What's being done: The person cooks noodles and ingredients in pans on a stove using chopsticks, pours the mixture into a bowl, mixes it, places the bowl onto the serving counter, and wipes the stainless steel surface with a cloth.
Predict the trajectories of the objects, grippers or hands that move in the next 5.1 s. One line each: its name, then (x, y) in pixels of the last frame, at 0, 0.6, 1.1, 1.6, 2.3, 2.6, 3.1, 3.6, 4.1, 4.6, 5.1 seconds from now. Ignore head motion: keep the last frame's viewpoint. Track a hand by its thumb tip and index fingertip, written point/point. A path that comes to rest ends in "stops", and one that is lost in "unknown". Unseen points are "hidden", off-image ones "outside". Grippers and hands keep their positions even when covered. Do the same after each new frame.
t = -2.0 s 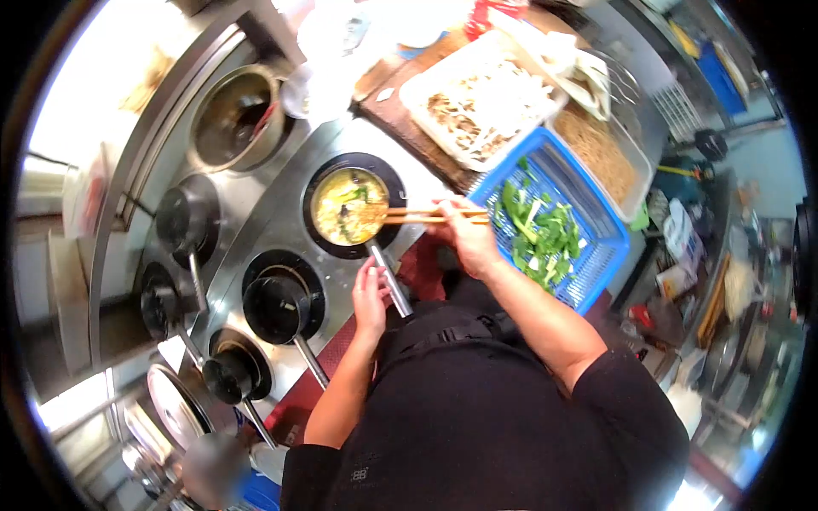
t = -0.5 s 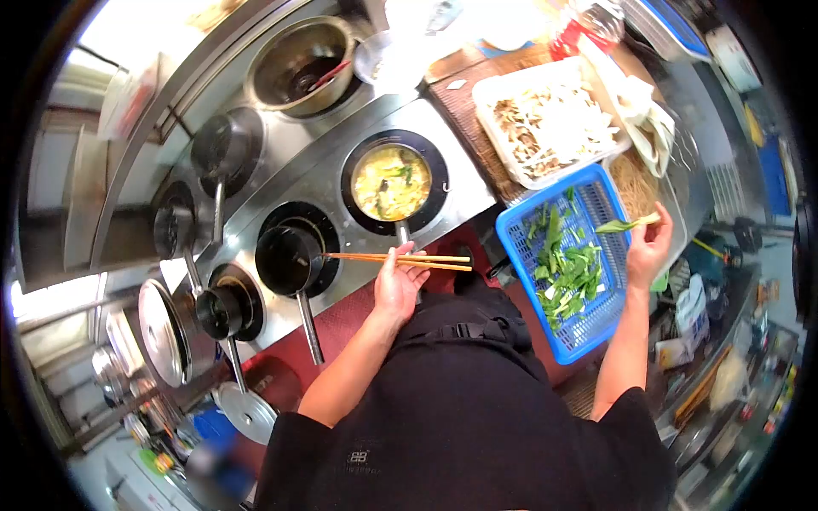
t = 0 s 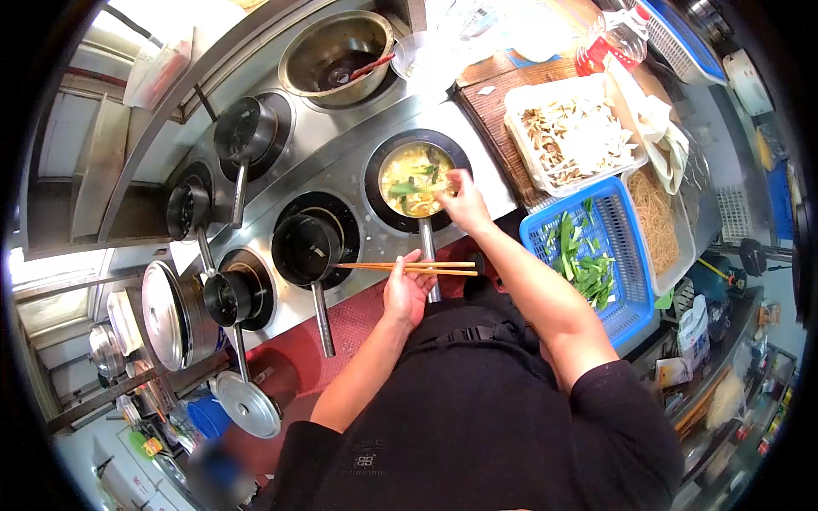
pair of wooden chopsticks: (409, 267) (436, 256) (442, 253) (447, 251) (444, 247) (439, 249) (428, 249) (390, 267) (413, 258) (438, 249) (442, 249)
handful of noodles: hidden (652, 214) (652, 214) (663, 209) (705, 225) (729, 216) (753, 100) (416, 163) (421, 182) stops
left hand: (398, 258)/(417, 251) (425, 242)/(444, 240) (429, 241)/(447, 238) (435, 239)/(452, 235) (433, 233)/(451, 232) (428, 235)/(447, 234) (417, 238)/(438, 235) (380, 258)/(400, 251) (402, 247)/(420, 243) (428, 237)/(444, 236) (433, 237)/(448, 235)
right hand: (441, 190)/(451, 173) (649, 223)/(646, 224) (648, 219)/(663, 198) (669, 215)/(670, 216) (718, 228)/(715, 232) (750, 222)/(745, 221) unknown

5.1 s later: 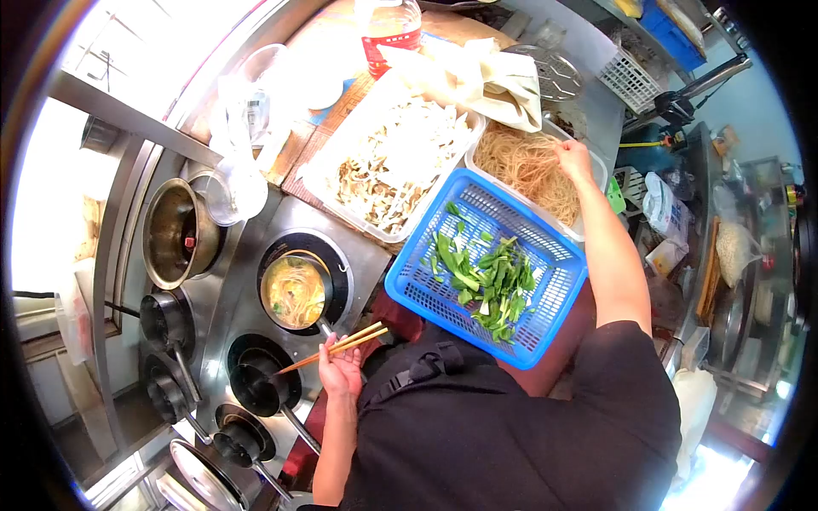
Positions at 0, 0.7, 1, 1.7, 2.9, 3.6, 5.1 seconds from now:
pair of wooden chopsticks: (334, 349) (328, 353) (321, 357) (306, 379) (302, 277) (276, 327) (281, 298)
handful of noodles: (544, 156) (649, 58) hidden (251, 322) hidden hidden hidden
left hand: (320, 346)/(332, 334) (314, 348)/(328, 337) (310, 352)/(325, 340) (295, 378)/(304, 365) (342, 357)/(352, 354) stops
right hand: (553, 145)/(555, 153) (679, 35)/(670, 40) unknown

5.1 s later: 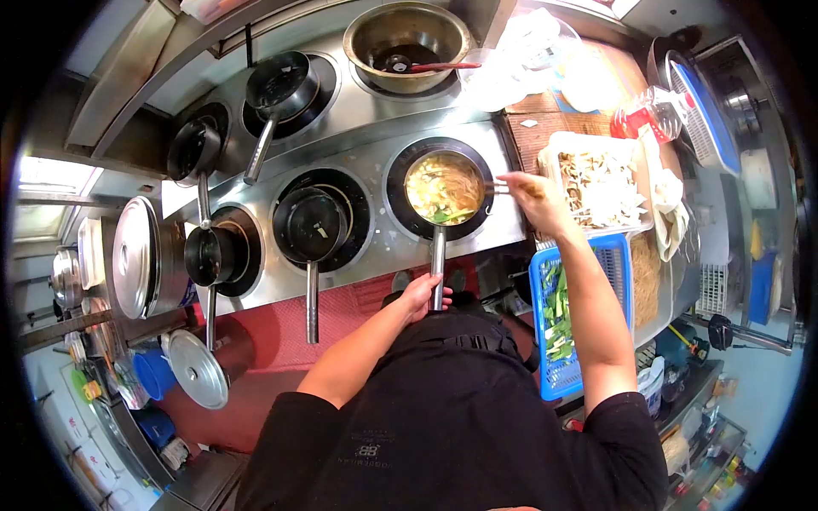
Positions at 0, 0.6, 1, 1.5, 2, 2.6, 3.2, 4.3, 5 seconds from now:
pair of wooden chopsticks: (509, 188) (462, 194) (476, 200) (507, 207) (505, 189) (460, 184) (496, 190) (507, 197) (523, 212)
right hand: (510, 189)/(500, 180) (463, 200)/(457, 188) (488, 202)/(480, 195) (515, 207)/(506, 199) (513, 192)/(507, 183) (466, 189)/(459, 177) (506, 187)/(500, 173) (513, 189)/(506, 179) (544, 216)/(538, 204)

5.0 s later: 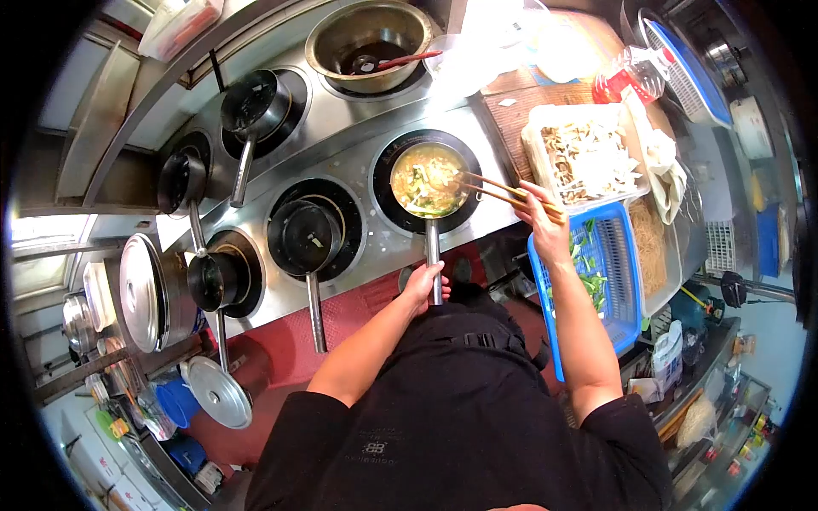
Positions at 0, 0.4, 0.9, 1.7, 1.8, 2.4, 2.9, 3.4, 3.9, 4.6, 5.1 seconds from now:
pair of wooden chopsticks: (509, 194) (491, 247) (446, 265) (447, 264) (435, 268) (451, 290) (483, 294) (503, 297) (493, 223) (492, 211) (463, 202)
left hand: (442, 262)/(441, 269) (425, 266)/(422, 276) (422, 256)/(419, 267) (424, 263)/(422, 272) (423, 258)/(422, 266) (426, 263)/(424, 274) (429, 265)/(426, 276) (431, 258)/(430, 270) stops
right hand: (531, 196)/(524, 184) (533, 247)/(522, 237) (494, 265)/(481, 255) (493, 268)/(482, 257) (484, 272)/(473, 260) (497, 299)/(488, 286) (523, 303)/(512, 291) (533, 302)/(522, 290) (500, 227)/(493, 216) (498, 208)/(489, 197) (474, 203)/(465, 193)

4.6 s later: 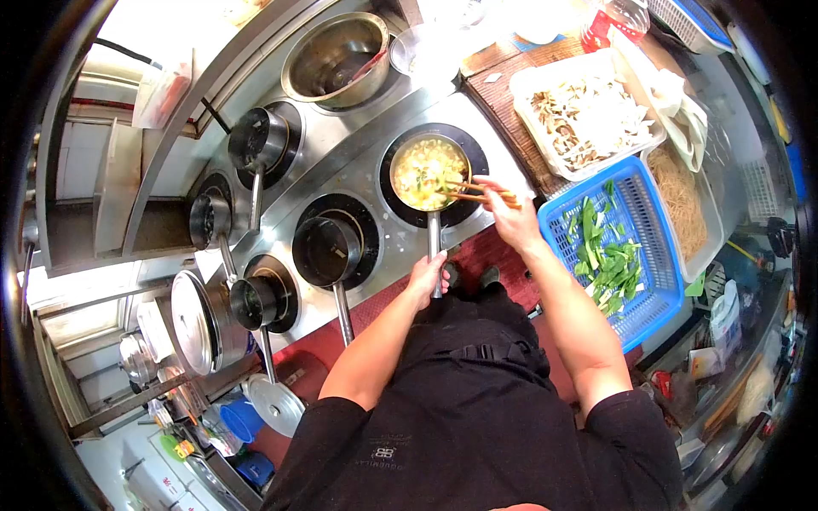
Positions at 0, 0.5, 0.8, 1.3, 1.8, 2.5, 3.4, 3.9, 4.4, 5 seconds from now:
pair of wooden chopsticks: (481, 193) (448, 190) (472, 171) (478, 183) (493, 194) (520, 205) (510, 306) (493, 279) (464, 260) (479, 275)
left hand: (445, 253)/(444, 262) (445, 252)/(446, 260) (445, 252)/(445, 260) (445, 252)/(446, 260) (444, 253)/(446, 261) (448, 253)/(449, 261) (432, 261)/(425, 269) (432, 252)/(426, 261) (433, 253)/(435, 261) (433, 252)/(440, 259)
right hand: (486, 188)/(476, 179) (459, 188)/(448, 180) (481, 169)/(471, 161) (475, 181)/(464, 171) (500, 186)/(489, 179) (534, 206)/(524, 193) (525, 307)/(520, 300) (498, 269)/(487, 279) (487, 236)/(484, 229) (486, 225)/(480, 223)

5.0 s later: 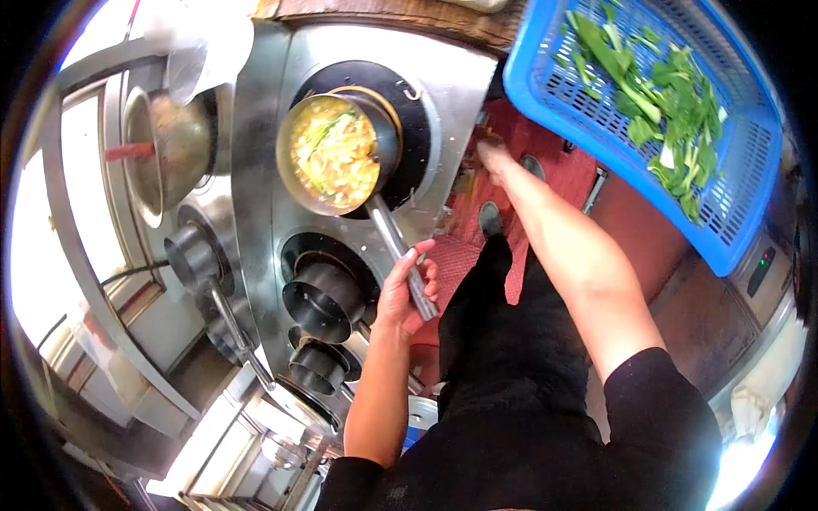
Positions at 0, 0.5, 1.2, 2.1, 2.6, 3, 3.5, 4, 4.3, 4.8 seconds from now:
pair of wooden chopsticks: (504, 210) (531, 220) (616, 388) (668, 491) outside outside outside (649, 488) (653, 490) (664, 509)
steel saucepan of noodle soup: (334, 153) (323, 163) (504, 331) (720, 446) (705, 453) (703, 456) (704, 459) (706, 463) (700, 469) (687, 478)
blue and white ceramic bowl: hidden hidden hidden outside outside outside outside (674, 475) stops
left hand: (410, 251)/(430, 244) (405, 255)/(416, 240) (499, 399)/(491, 397) (693, 470)/(694, 464) (692, 467)/(693, 462) (682, 475)/(683, 470) (685, 475)/(686, 471) (690, 478)/(690, 473) (687, 481)/(687, 477) (679, 485)/(680, 482)
right hand: (472, 136)/(465, 135) (560, 193)/(551, 197) (630, 398)/(629, 391) (661, 500)/(663, 494) outside outside outside (670, 476)/(666, 473) (668, 482)/(664, 479) outside

